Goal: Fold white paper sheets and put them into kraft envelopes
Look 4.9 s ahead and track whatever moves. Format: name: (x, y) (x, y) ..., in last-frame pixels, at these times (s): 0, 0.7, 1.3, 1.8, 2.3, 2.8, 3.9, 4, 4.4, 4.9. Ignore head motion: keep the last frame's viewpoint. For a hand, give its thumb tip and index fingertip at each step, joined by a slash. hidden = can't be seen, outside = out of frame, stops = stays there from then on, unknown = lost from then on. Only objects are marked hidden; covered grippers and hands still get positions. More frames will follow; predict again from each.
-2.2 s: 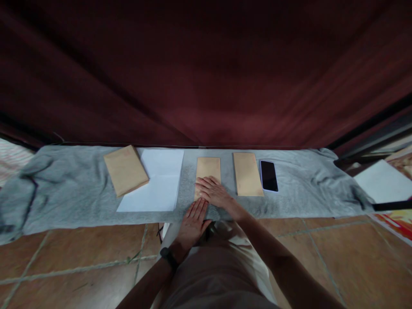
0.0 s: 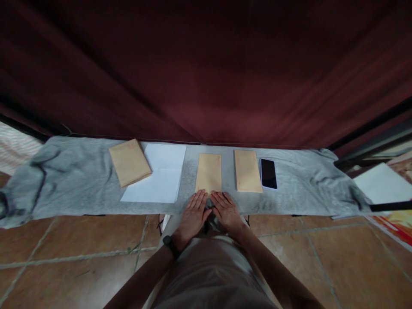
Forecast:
kraft envelope: (209, 173) (209, 173) (209, 173) (209, 173) (209, 173) (209, 173) (209, 174) (209, 173) (197, 165) (205, 175)
left hand: (210, 210)/(208, 194) (216, 212)/(211, 193) (209, 211)/(202, 193) (208, 212)/(208, 195) (208, 213)/(207, 195) (207, 213)/(207, 195) (206, 203)/(203, 191) (206, 200)/(204, 190) (200, 184)/(201, 188) (210, 194)/(211, 198)
right hand: (213, 209)/(209, 197) (219, 209)/(215, 198) (221, 209)/(217, 196) (213, 211)/(210, 199) (220, 211)/(218, 199) (214, 211)/(211, 198) (224, 195)/(220, 190) (222, 194)/(218, 189) (214, 194)/(210, 186) (219, 197)/(214, 190)

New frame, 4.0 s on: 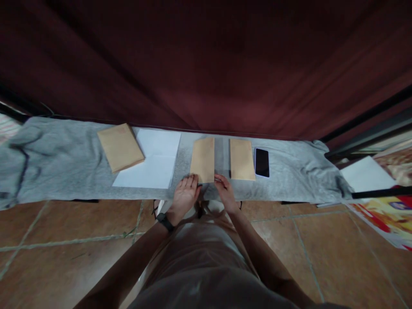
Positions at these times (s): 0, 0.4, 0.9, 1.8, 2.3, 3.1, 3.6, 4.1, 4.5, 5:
kraft envelope: (203, 160) (191, 153) (199, 163) stops
left hand: (200, 187)/(198, 177) (194, 171)/(194, 175) (203, 181)/(205, 185) (200, 197)/(203, 182) (194, 195)/(197, 180) (200, 196)/(202, 182) (201, 195)/(203, 181) (201, 195)/(203, 181) (198, 195)/(201, 181) (196, 197)/(198, 180)
right hand: (216, 181)/(212, 176) (208, 180)/(204, 173) (212, 184)/(208, 177) (198, 194)/(197, 180) (196, 198)/(196, 183) (205, 196)/(206, 182) (200, 192)/(202, 177) (194, 193)/(197, 179) (195, 193)/(197, 179) (197, 196)/(200, 181)

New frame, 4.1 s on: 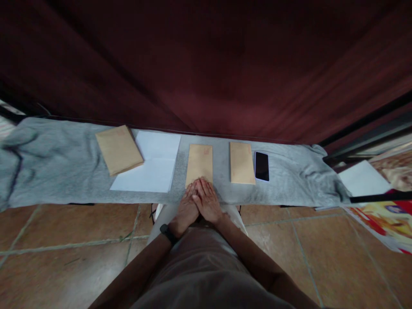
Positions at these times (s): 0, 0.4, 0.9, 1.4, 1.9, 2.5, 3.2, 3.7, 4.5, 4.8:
right hand: (194, 197)/(197, 182) (195, 197)/(197, 182) (197, 200)/(200, 185) (206, 199)/(208, 185) (207, 200)/(208, 185) (198, 198)/(197, 184) (199, 200)/(200, 185) (202, 199)/(204, 185) (210, 199)/(210, 186) (203, 197)/(203, 183)

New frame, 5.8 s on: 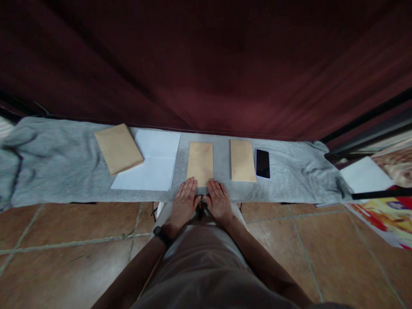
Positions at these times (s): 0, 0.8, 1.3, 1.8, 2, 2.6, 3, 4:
left hand: (198, 196)/(197, 182) (198, 192)/(198, 180) (201, 194)/(204, 182) (199, 194)/(197, 180) (198, 193)/(194, 180) (194, 184)/(192, 174) unknown
right hand: (206, 197)/(207, 184) (212, 196)/(212, 182) (205, 195)/(204, 183) (208, 196)/(208, 184) (209, 196)/(208, 183) (210, 196)/(210, 183) (211, 195)/(212, 183) (218, 186)/(211, 183)

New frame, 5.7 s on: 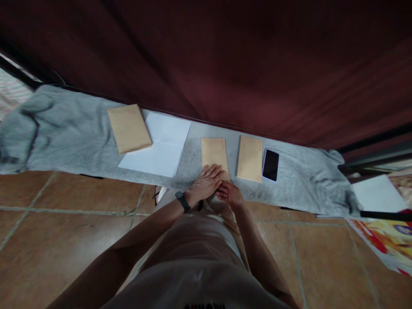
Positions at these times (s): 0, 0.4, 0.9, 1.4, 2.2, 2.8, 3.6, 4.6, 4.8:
kraft envelope: (215, 158) (215, 158) (215, 158) (215, 158) (215, 158) (215, 158) (215, 158) (230, 155) (240, 151)
left hand: (220, 181)/(225, 174) (223, 175)/(229, 169) (220, 154)/(222, 145) (224, 164)/(229, 157) (227, 196)/(230, 179) (218, 199)/(227, 183) (219, 202)/(227, 184) (207, 182)/(205, 170) (225, 177)/(224, 170)
right hand: (224, 182)/(219, 184) (223, 182)/(218, 185) (223, 182)/(219, 185) (222, 182)/(218, 185) (222, 186)/(218, 190) (230, 181)/(228, 177) (229, 177)/(227, 176) (237, 178)/(238, 179) (249, 176)/(248, 176)

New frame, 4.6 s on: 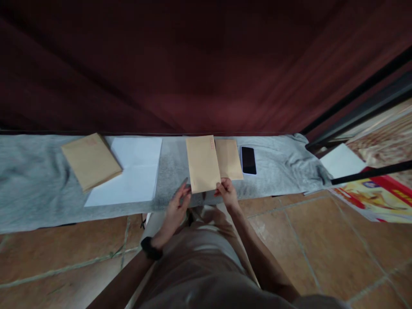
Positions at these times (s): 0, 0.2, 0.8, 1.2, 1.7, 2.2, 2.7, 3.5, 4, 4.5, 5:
kraft envelope: (203, 163) (212, 157) (232, 160) (230, 159) stops
white paper sheet: (129, 169) (129, 169) (129, 169) (129, 169) (129, 169) (129, 169) (129, 169) (129, 169) (129, 172) (148, 171) (182, 173)
left hand: (189, 195)/(186, 184) (205, 186)/(204, 179) (223, 176)/(221, 176) (222, 176)/(220, 174) (220, 180)/(223, 175) (221, 182)/(223, 178) (158, 193)/(142, 185) (156, 197)/(139, 188) (146, 200)/(141, 190) (176, 196)/(182, 189) (207, 201)/(208, 196)
right hand: (217, 183)/(219, 184) (227, 179)/(228, 179) (243, 178)/(245, 177) (241, 178)/(244, 177) (241, 178)/(243, 175) (240, 179)/(241, 175) (232, 182)/(232, 180) (217, 187)/(215, 184) (216, 187)/(215, 184) (215, 186)/(214, 184) (207, 185)/(205, 183)

